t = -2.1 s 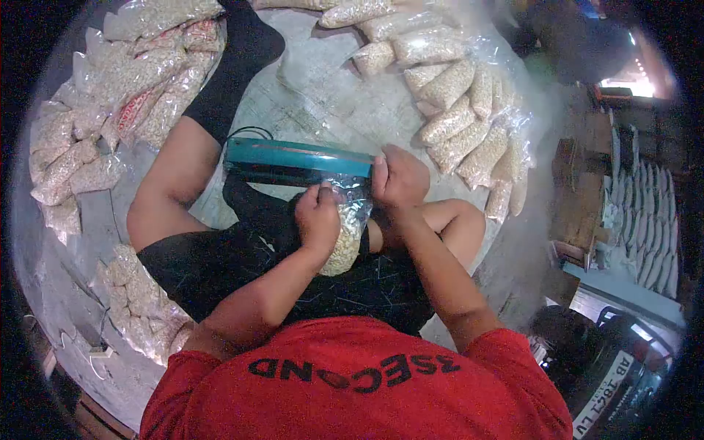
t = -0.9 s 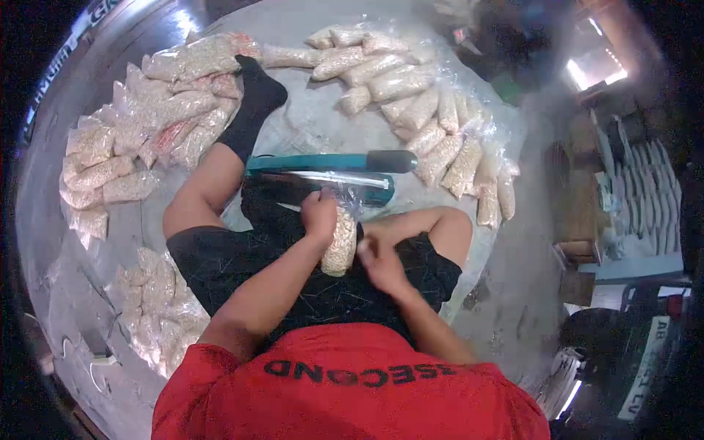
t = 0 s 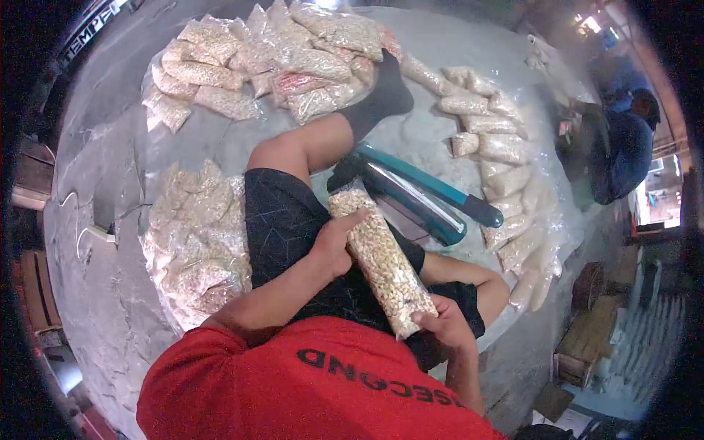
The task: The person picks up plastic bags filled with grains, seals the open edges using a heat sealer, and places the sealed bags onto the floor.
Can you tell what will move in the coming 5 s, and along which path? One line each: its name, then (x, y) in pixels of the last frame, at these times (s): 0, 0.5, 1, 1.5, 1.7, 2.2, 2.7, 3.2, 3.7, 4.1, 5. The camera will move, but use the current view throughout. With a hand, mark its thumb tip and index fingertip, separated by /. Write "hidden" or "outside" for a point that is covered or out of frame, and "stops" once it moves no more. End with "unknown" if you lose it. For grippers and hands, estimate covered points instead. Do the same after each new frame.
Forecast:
clear bag of grains: (382, 261) (329, 182) (257, 61) hidden hidden hidden hidden hidden hidden hidden hidden
clear bag of grains: (507, 231) (507, 231) (507, 231) (517, 236) (509, 248) (408, 273) (400, 268) (404, 270) (405, 272) (402, 266) (395, 256)
left hand: (363, 214)/(373, 214) (308, 123)/(310, 120) (261, 68)/(252, 58) (324, 151)/(306, 141) (333, 161)/(325, 153) (411, 298)/(433, 276) (419, 257)/(423, 251) (436, 244)/(436, 241) (436, 246)/(432, 242) (430, 235)/(426, 232) (423, 213)/(423, 218)
right hand: (413, 317)/(407, 311) (412, 321)/(409, 307) (521, 233)/(516, 235) (538, 222)/(537, 223) (547, 233)/(544, 237) (465, 290)/(476, 282) (458, 268)/(451, 269) (469, 267)/(463, 262) (467, 267)/(464, 265) (463, 260)/(457, 256) (450, 226)/(439, 229)

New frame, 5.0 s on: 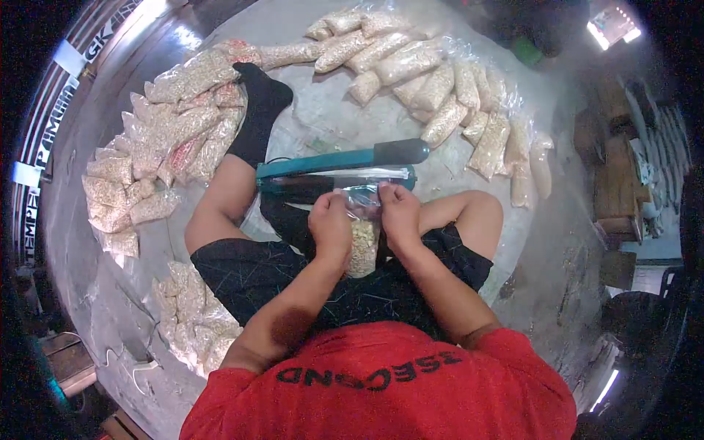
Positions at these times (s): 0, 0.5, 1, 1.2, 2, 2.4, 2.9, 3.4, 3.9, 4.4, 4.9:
teal heat sealer: (338, 174) (338, 174) (338, 174) (338, 174) (326, 179) (327, 183) (324, 181) (326, 178) (339, 174) stops
clear bag of grains: (362, 236) (361, 229) (359, 229) (360, 229) (354, 219) (353, 212) (351, 210) (357, 227) (357, 232) (360, 238) (332, 270)
left hand: (341, 194)/(347, 196) (337, 183)/(346, 185) (336, 182)/(347, 184) (339, 182)/(348, 185) (337, 181)/(346, 186) (339, 186)/(347, 189) (336, 181)/(347, 189) (340, 183)/(348, 187) (339, 183)/(348, 185) (348, 187)/(358, 190) (246, 245)/(280, 219)
right hand: (381, 184)/(375, 193) (374, 181)/(371, 184) (420, 172)/(426, 173) (414, 136)/(426, 127) (379, 169)/(387, 147) (373, 185)/(383, 148) (374, 184)/(385, 145) (384, 178)/(387, 143) (394, 188)/(431, 149) (373, 257)/(390, 224) (359, 302)/(343, 270)

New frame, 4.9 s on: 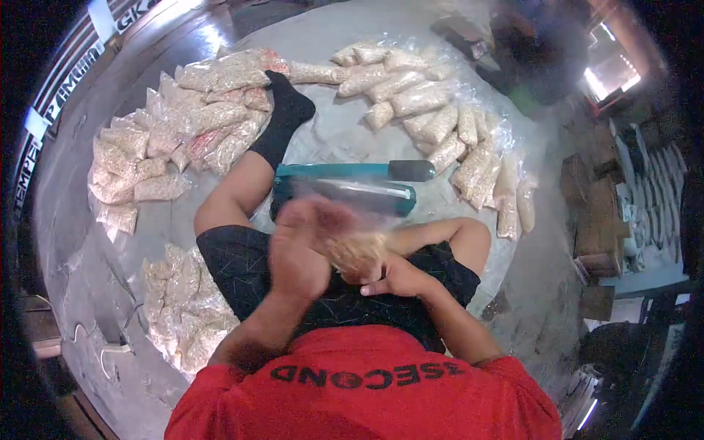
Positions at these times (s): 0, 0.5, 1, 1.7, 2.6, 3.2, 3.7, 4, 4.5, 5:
clear bag of grains: (356, 247) (347, 268) (182, 177) hidden hidden hidden hidden hidden hidden hidden
clear bag of grains: hidden hidden hidden (491, 173) (372, 258) (387, 257) (374, 252) (377, 247) (367, 243) (362, 240)
left hand: (290, 211)/(320, 197) (310, 234)/(319, 230) (152, 159)/(146, 174) (270, 233)/(262, 221) (366, 282)/(371, 264) (376, 251)/(372, 245) (357, 230)/(356, 225) (366, 215)/(361, 214) (356, 200)/(360, 206) (352, 191)/(357, 196)
right hand: (362, 296)/(350, 266) (387, 306)/(384, 301) (408, 271)/(405, 267) (499, 143)/(499, 148) (398, 259)/(400, 249) (406, 244)/(402, 236) (406, 238)/(407, 232) (409, 224)/(404, 221) (392, 198)/(385, 203) (381, 200)/(379, 205)

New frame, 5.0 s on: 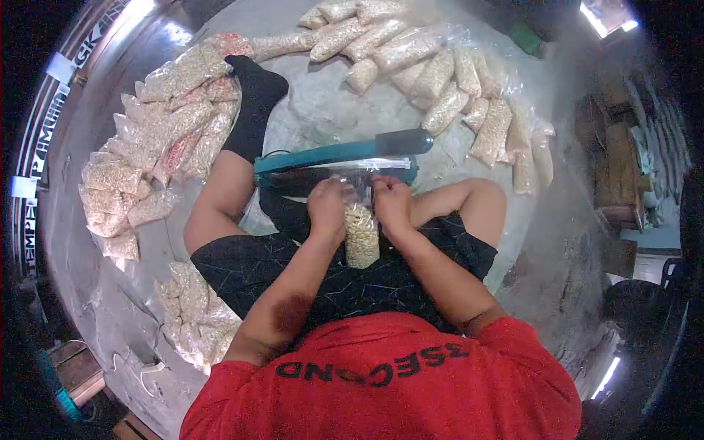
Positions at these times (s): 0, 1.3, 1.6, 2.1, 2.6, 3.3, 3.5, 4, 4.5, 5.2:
teal heat sealer: (337, 165) (337, 165) (329, 169) (331, 175) (330, 180) (329, 174) (330, 171) (337, 166) stops
clear bag of grains: (361, 227) (363, 226) (362, 227) (361, 221) (355, 210) (358, 221) (361, 223) (366, 226) (326, 276) (138, 169)
left hand: (339, 176)/(347, 179) (338, 182)/(350, 190) (335, 179)/(349, 188) (335, 180)/(349, 190) (334, 180)/(348, 190) (334, 178)/(346, 188) (336, 177)/(347, 186) (359, 187)/(362, 186) (263, 249)/(319, 240) (130, 164)/(123, 162)
right hand: (376, 177)/(376, 182) (436, 154)/(453, 143) (399, 151)/(402, 137) (397, 161)/(398, 148) (382, 169)/(394, 146) (392, 170)/(396, 149) (399, 168)/(399, 147) (380, 235)/(405, 200) (336, 299)/(338, 286) (526, 103)/(528, 103)

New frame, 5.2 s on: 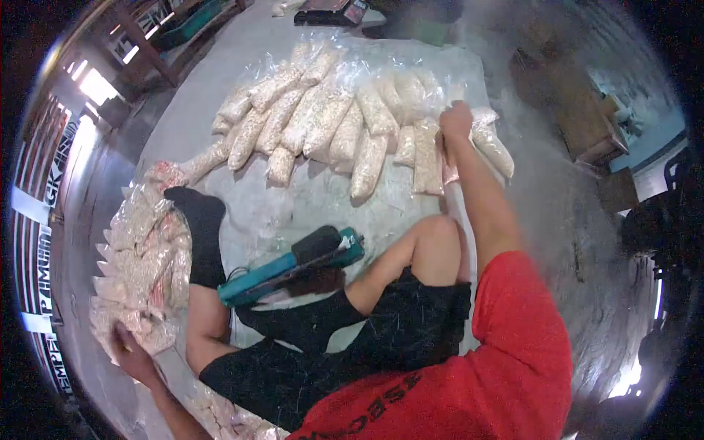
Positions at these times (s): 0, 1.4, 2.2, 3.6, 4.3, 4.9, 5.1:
teal heat sealer: (293, 268) (293, 268) (293, 268) (293, 268) (278, 275) stops
clear bag of grains: (455, 143) (318, 378) (317, 355) (330, 314) (316, 313) (310, 305) (308, 307)
left hand: (122, 328)/(117, 324) (293, 379)/(293, 376) (277, 339)/(287, 331) (288, 275)/(296, 276) (281, 283)/(291, 284) (295, 285)/(303, 285) (291, 285)/(299, 284)
right hand: (448, 109)/(451, 106) (335, 355)/(329, 346) (320, 316)/(317, 311) (271, 257)/(275, 237) (295, 236)/(309, 230) stops

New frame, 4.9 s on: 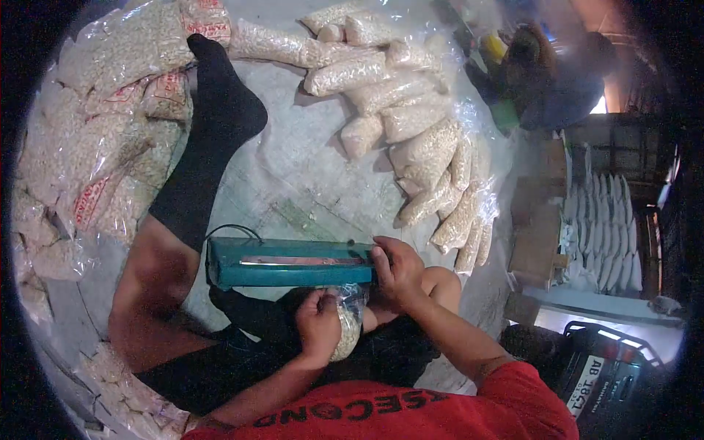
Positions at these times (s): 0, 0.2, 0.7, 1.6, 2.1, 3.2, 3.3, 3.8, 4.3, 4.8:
teal heat sealer: (293, 265) (292, 265) (295, 266) (313, 257) stops
clear bag of grains: (347, 324) (347, 328) (345, 334) (336, 324) (394, 384) hidden hidden hidden hidden hidden
clear bag of grains: (469, 249) (469, 249) (469, 249) (469, 249) (469, 249) (469, 249) (469, 249) (469, 249) (452, 271) (472, 295)
left hand: (332, 294)/(335, 295) (332, 295)/(338, 296) (333, 295)/(336, 296) (331, 284)/(332, 285) (405, 391)/(406, 385) unknown
right hand: (377, 249)/(381, 240) (380, 251)/(383, 240) (383, 259)/(387, 249) (371, 356)/(378, 332) (371, 401)/(361, 376) outside/(565, 437) outside/(562, 439) (558, 346)/(571, 340) (470, 269)/(477, 268) (506, 290)/(503, 288)

